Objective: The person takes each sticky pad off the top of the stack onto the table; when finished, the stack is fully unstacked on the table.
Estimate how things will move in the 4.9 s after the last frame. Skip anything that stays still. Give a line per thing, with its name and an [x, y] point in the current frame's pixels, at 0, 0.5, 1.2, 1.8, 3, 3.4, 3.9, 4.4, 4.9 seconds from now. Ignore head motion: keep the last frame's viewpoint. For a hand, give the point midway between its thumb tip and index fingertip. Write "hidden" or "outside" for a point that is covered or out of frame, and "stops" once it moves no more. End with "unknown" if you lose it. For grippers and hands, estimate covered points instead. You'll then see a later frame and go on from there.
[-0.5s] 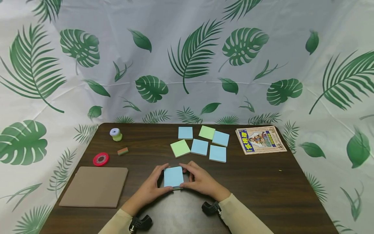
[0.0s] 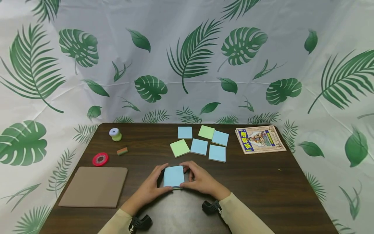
blue sticky pad: [174, 176] [176, 175] [180, 173] [189, 171] [190, 166] stops
right hand: [181, 175] [183, 173] [188, 168] [193, 164] [190, 164] [190, 164] [182, 172] [180, 176] [181, 177]

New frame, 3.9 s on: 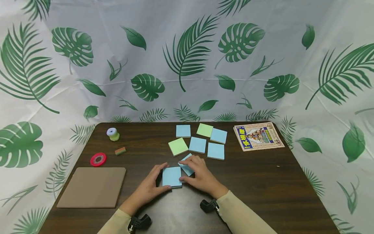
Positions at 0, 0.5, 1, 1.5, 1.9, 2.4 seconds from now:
blue sticky pad: [172, 177] [172, 177] [173, 177] [176, 176] [195, 174] [217, 174]
right hand: [181, 171] [179, 175] [179, 176] [183, 173] [199, 165] [217, 168]

